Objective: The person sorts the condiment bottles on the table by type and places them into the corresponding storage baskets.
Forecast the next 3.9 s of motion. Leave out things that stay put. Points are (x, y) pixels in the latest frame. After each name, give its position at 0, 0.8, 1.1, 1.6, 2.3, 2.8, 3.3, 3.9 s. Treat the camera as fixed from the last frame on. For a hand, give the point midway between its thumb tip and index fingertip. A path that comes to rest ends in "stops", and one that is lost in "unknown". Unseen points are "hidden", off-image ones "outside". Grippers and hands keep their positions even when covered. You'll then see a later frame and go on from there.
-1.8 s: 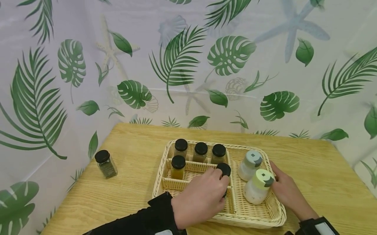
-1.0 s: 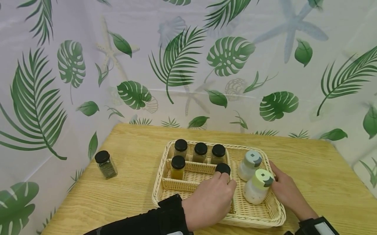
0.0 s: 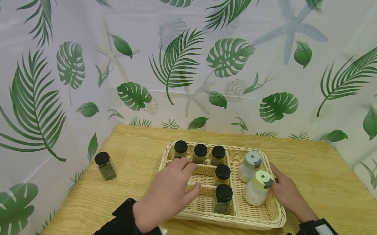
black-lidded glass jar of dark green herbs: (105, 166) (105, 166) (107, 167) (109, 168) (112, 169) (111, 166) (114, 166) (127, 161)
left hand: (203, 171) (156, 154) (144, 152) (132, 151) (122, 152) (120, 153) (124, 152) (137, 148)

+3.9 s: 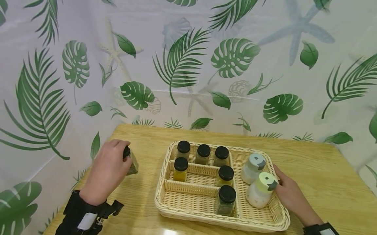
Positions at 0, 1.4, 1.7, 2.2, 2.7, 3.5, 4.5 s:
black-lidded glass jar of dark green herbs: (130, 161) (165, 172) (172, 179) (177, 189) (179, 194) (182, 194) (179, 191)
left hand: (140, 148) (174, 159) (181, 165) (186, 174) (188, 179) (192, 178) (175, 161)

